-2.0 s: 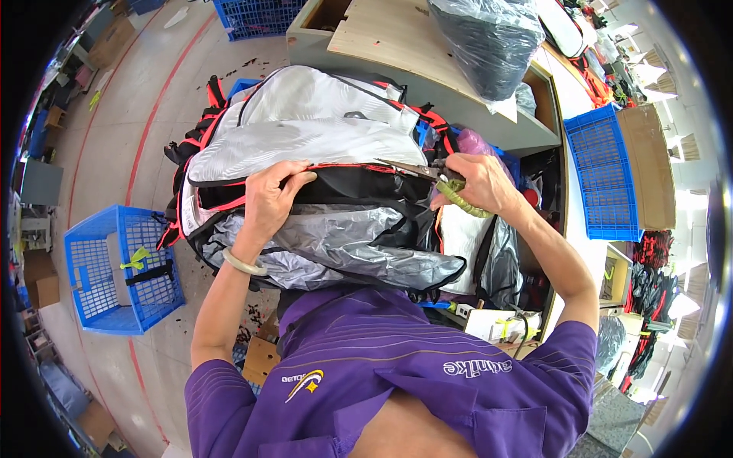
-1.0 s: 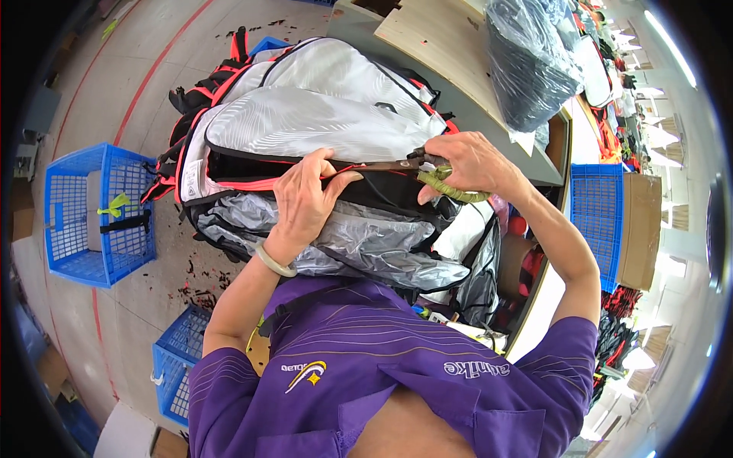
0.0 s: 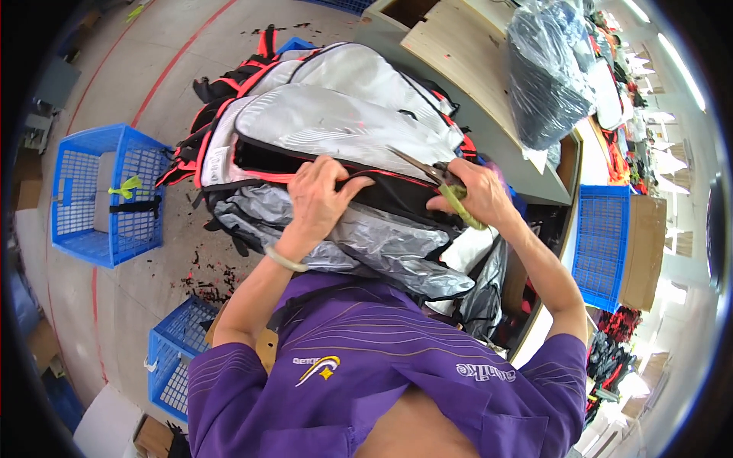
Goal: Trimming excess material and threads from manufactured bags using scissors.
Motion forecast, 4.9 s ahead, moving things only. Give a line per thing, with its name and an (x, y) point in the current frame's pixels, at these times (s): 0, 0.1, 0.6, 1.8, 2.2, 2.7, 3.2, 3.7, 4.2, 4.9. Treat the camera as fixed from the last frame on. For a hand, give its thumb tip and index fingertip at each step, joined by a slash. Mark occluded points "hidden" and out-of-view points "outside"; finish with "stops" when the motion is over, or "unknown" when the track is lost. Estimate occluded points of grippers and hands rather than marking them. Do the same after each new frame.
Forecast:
scissors with green-wrapped handles: (442, 181) (447, 187) (515, 222) (417, 215) (414, 214) (403, 214) (419, 204) (415, 222) (495, 199) (410, 231)
white and black bag with red trim: (338, 183) (338, 183) (355, 186) (358, 202) (358, 201) (361, 199) (360, 201) (363, 204) (375, 203) (366, 205)
left hand: (368, 181)/(341, 181) (361, 187)/(338, 181) (365, 222)/(355, 204) (347, 214)/(324, 184) (348, 217)/(326, 180) (350, 220)/(322, 175) (349, 223)/(318, 177) (345, 225)/(322, 184) (339, 230)/(322, 182) (345, 233)/(327, 188)
right hand: (434, 207)/(459, 185) (434, 210)/(456, 190) (477, 237)/(486, 212) (413, 247)/(433, 209) (411, 249)/(432, 212) (400, 252)/(420, 209) (413, 247)/(431, 207) (417, 266)/(427, 222) (469, 220)/(493, 206) (415, 275)/(428, 228)

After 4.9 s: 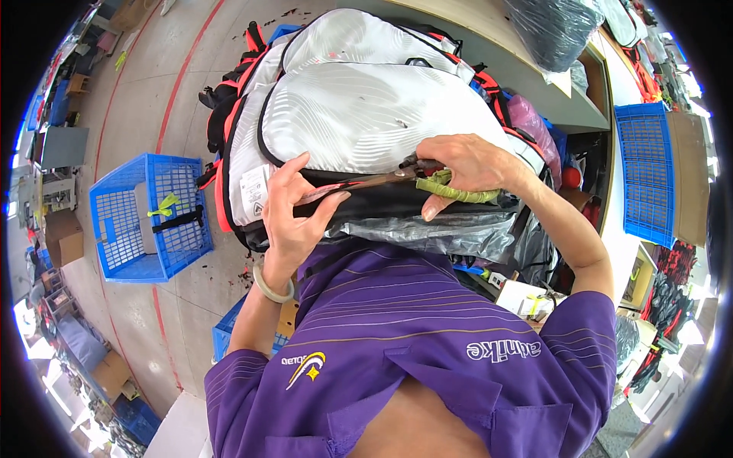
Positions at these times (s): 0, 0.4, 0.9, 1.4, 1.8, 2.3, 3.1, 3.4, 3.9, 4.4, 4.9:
scissors with green-wrapped handles: (415, 175) (417, 170) (422, 175) (416, 172) (416, 166) (513, 171) (567, 312) (573, 344) (494, 108) (459, 120) (597, 235)
white and black bag with red trim: (372, 160) (374, 159) (370, 161) (369, 160) (369, 161) (378, 156) (563, 111) (570, 209) (540, 207) stops
white and black bag with red trim: (355, 39) (355, 39) (355, 39) (355, 39) (355, 39) (355, 39) (355, 39) (355, 39) (406, 75) (356, 83) (427, 147)
left hand: (342, 192)/(305, 153) (342, 192)/(306, 152) (341, 193)/(323, 179) (341, 194)/(320, 173) (342, 195)/(321, 174) (320, 252)/(309, 154) unknown
right hand: (426, 221)/(437, 170) (421, 215)/(441, 168) (431, 218)/(446, 167) (424, 218)/(438, 165) (420, 206)/(441, 163) (491, 181)/(515, 171) (667, 305)/(678, 291) (582, 335)/(582, 342) (486, 100)/(499, 106) (436, 115)/(462, 110) (554, 225)/(582, 223)

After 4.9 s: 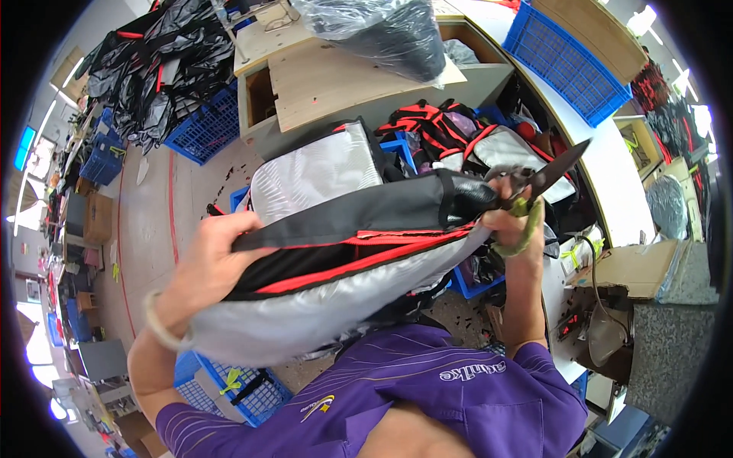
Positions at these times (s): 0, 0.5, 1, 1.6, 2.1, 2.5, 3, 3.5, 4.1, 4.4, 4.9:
scissors with green-wrapped handles: (527, 192) (460, 176) (426, 170) (448, 169) (473, 95) (410, 163) (404, 182) (404, 175) (379, 195) (373, 198) (404, 196)
white and black bag with red trim: (338, 269) (326, 248) (323, 250) (293, 231) (300, 243) (330, 277) (343, 293) (355, 287) (366, 283) (366, 280) (350, 278)
left hand: (272, 249)/(266, 239) (324, 241)/(333, 207) (354, 248)/(359, 221) (312, 152)/(302, 158) (296, 164)/(302, 147) (290, 237)/(293, 230) (303, 277)/(307, 266) (305, 271)/(304, 258) (329, 254)/(317, 226) (328, 251)/(312, 222) (267, 293)/(261, 295)
right hand: (486, 221)/(509, 196) (435, 191)/(448, 175) (416, 189)/(419, 181) (419, 186)/(438, 158) (437, 93)/(428, 98) (387, 191)/(398, 168) (419, 198)/(410, 151) (423, 194)/(415, 157) (402, 225)/(385, 179) (396, 222)/(399, 186) (406, 222)/(415, 193)

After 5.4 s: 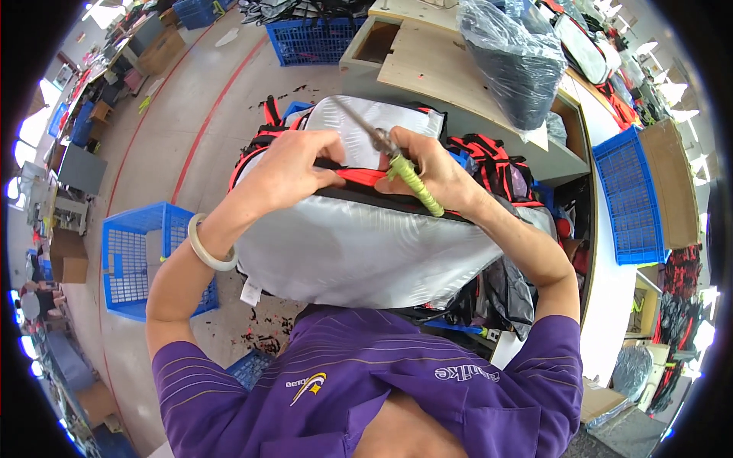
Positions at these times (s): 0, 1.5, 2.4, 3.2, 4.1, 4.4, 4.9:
scissors with green-wrapped handles: (393, 155) (414, 155) (484, 147) (440, 226) (517, 232) (459, 202) (445, 177)
white and black bag with red trim: (361, 235) (369, 219) (374, 209) (357, 209) (378, 221) (365, 208) (347, 204)
left hand: (341, 177)/(335, 161) (339, 164)/(351, 157) (324, 125)/(319, 116) (378, 261)/(385, 250) (327, 227)/(332, 216) (346, 194)/(347, 189) (344, 192)/(345, 186)
right hand: (380, 190)/(387, 169) (419, 194)/(434, 149) (461, 159)/(488, 158) (431, 228)/(449, 228) (450, 231)/(480, 226) (434, 213)/(456, 203) (455, 199)/(455, 162)

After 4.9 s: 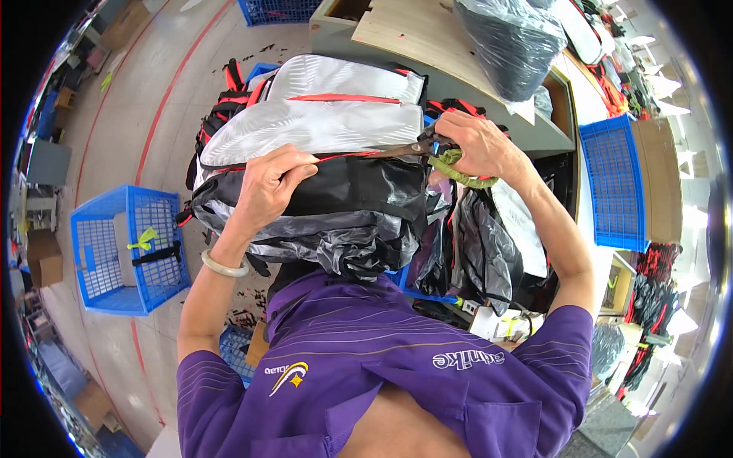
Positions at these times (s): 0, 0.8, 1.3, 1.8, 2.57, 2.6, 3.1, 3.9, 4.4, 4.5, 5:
scissors with green-wrapped handles: (428, 150) (358, 153) (375, 140) (372, 152) (320, 151) (323, 151) (385, 150) (361, 167) (353, 168) (354, 169) (340, 170)
white and black bag with red trim: (315, 183) (319, 176) (304, 181) (309, 179) (300, 179) (298, 178) (308, 181) (317, 177) (315, 173) stops
left hand: (312, 169)/(313, 162) (323, 164)/(323, 157) (299, 180)/(289, 178) (301, 183)/(289, 180) (302, 181)/(289, 171) (301, 183)/(287, 171) (286, 200)/(279, 191) (289, 184)/(269, 185) (289, 183)/(271, 175) (288, 183)/(268, 168) (290, 188)/(260, 157)
right hand: (438, 176)/(441, 135) (368, 161)/(370, 136) (377, 170)/(394, 135) (384, 183)/(387, 145) (331, 176)/(338, 148) (328, 178)/(333, 151) (364, 175)/(372, 159) (364, 199)/(376, 160) (358, 200)/(375, 167) (361, 199)/(375, 167) (345, 206)/(360, 166)

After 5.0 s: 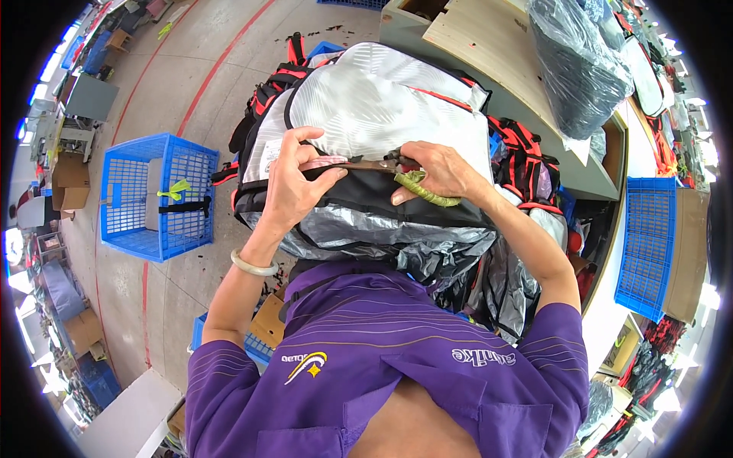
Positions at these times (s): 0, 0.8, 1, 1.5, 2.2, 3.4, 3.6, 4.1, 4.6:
scissors with green-wrapped handles: (396, 168) (484, 147) (489, 211) (663, 264) (570, 315) (508, 197) (628, 218) (520, 213) (446, 183)
white and black bag with red trim: (369, 164) (377, 166) (379, 167) (550, 171) (573, 298) stops
white and black bag with red trim: hidden hidden (436, 72) (436, 72) (383, 134) (378, 134) (360, 126) (347, 195) (337, 202)
left hand: (343, 175)/(320, 136) (333, 215)/(314, 148) (316, 238)/(325, 158) (435, 30)/(462, 7) (399, 186)/(402, 151) (391, 140)/(373, 104) (441, 132)/(391, 49) (371, 174)/(355, 193) (327, 183)/(341, 164)
right hand: (394, 205)/(416, 168) (461, 156)/(487, 158) (470, 205)/(484, 201) (657, 229)/(661, 216) (582, 296)/(582, 294) (481, 176)/(504, 179) (583, 172)/(612, 192) (503, 205)/(519, 206) (418, 193)/(452, 189)

